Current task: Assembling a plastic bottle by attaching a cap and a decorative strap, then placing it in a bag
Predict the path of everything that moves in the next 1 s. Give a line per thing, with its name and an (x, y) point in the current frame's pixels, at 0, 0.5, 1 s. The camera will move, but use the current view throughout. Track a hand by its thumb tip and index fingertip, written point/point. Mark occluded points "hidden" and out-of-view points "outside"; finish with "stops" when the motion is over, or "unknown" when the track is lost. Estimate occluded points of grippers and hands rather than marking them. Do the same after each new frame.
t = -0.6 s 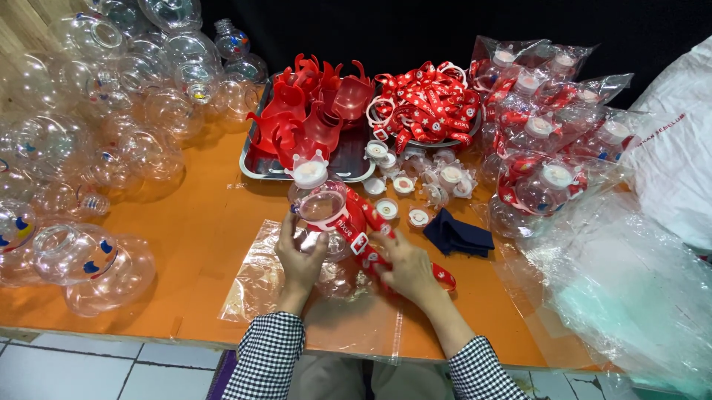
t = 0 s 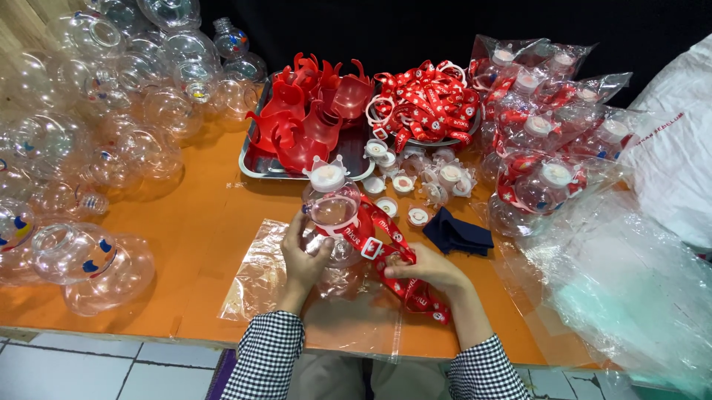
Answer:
clear plastic bottle with white cap: (334, 230) (335, 230) (353, 242)
red patterned strap with white buckle: (392, 258) (406, 254) (418, 238)
left hand: (334, 241)/(310, 208) (334, 242)/(310, 208) (358, 258)/(333, 209)
right hand: (385, 276)/(392, 267) (405, 247)/(416, 258) (451, 207)/(432, 209)

